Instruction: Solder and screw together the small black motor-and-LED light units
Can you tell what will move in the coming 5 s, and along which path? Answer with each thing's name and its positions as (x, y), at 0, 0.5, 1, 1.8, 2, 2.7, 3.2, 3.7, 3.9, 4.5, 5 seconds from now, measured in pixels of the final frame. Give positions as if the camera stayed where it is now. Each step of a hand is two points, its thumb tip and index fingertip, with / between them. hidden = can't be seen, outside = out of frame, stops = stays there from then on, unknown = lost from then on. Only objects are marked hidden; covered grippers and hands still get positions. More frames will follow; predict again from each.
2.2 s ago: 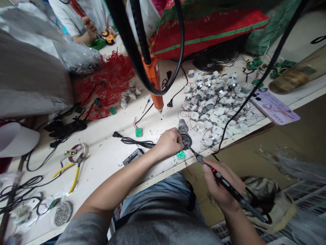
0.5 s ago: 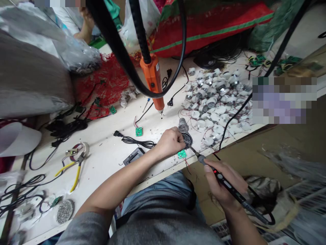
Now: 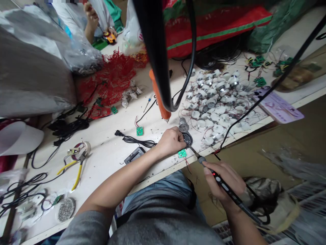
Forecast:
black soldering iron: (223, 183) (222, 181) (222, 180) (223, 176) (224, 170) (207, 162) (194, 180) (145, 191) (140, 187) (141, 172) (139, 176)
small green circuit board with wires: (182, 154) (182, 153) (182, 154) (137, 165) (128, 173) (125, 184) (131, 185) (129, 184) (128, 176) (129, 177) (126, 173)
short black power cord with plug: (134, 140) (134, 140) (134, 140) (134, 140) (134, 140) (134, 140) (134, 140) (134, 140) (134, 140) (103, 170) (108, 167)
left hand: (181, 144)/(182, 146) (181, 144)/(182, 146) (182, 144)/(183, 146) (136, 159)/(138, 166) (122, 173)/(124, 176) (123, 188)/(126, 189) (127, 190)/(131, 190) (123, 191)/(128, 188) (126, 185)/(131, 183) (122, 193)/(133, 188) (130, 179)/(132, 180)
right hand: (207, 166)/(202, 164) (206, 166)/(203, 162) (207, 165)/(204, 162) (208, 165)/(205, 161) (208, 158)/(210, 157) (204, 159)/(212, 160) (180, 171)/(186, 162) (139, 182)/(131, 177) (132, 178)/(126, 173) (129, 170)/(130, 162) (132, 167)/(125, 165)

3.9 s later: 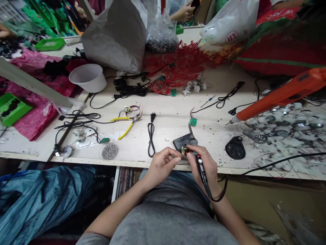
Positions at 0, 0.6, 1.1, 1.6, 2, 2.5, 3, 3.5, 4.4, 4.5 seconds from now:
black soldering iron: (200, 165) (203, 153) (197, 155) (198, 156) stops
left hand: (181, 157)/(180, 158) (177, 161)/(183, 162) (178, 154)/(179, 156) (182, 153)/(182, 156) (183, 155)/(184, 157) (186, 154)/(188, 155) (184, 154)/(186, 155) stops
right hand: (190, 154)/(188, 147) (189, 146)/(190, 140) (187, 145)/(186, 141) (190, 147)/(187, 142) (191, 148)/(188, 142) stops

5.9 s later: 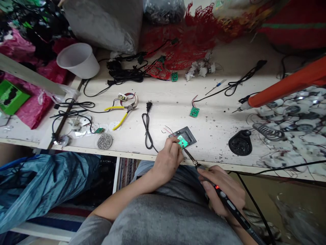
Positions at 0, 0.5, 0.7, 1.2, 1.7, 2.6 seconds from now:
black soldering iron: (220, 192) (217, 193) (221, 195) (227, 195) (218, 196) (222, 199)
right hand: (206, 179)/(198, 171) (204, 179)/(196, 174) (208, 182)/(200, 176) (213, 182)/(206, 176) (206, 182)/(196, 176) (210, 185)/(200, 179)

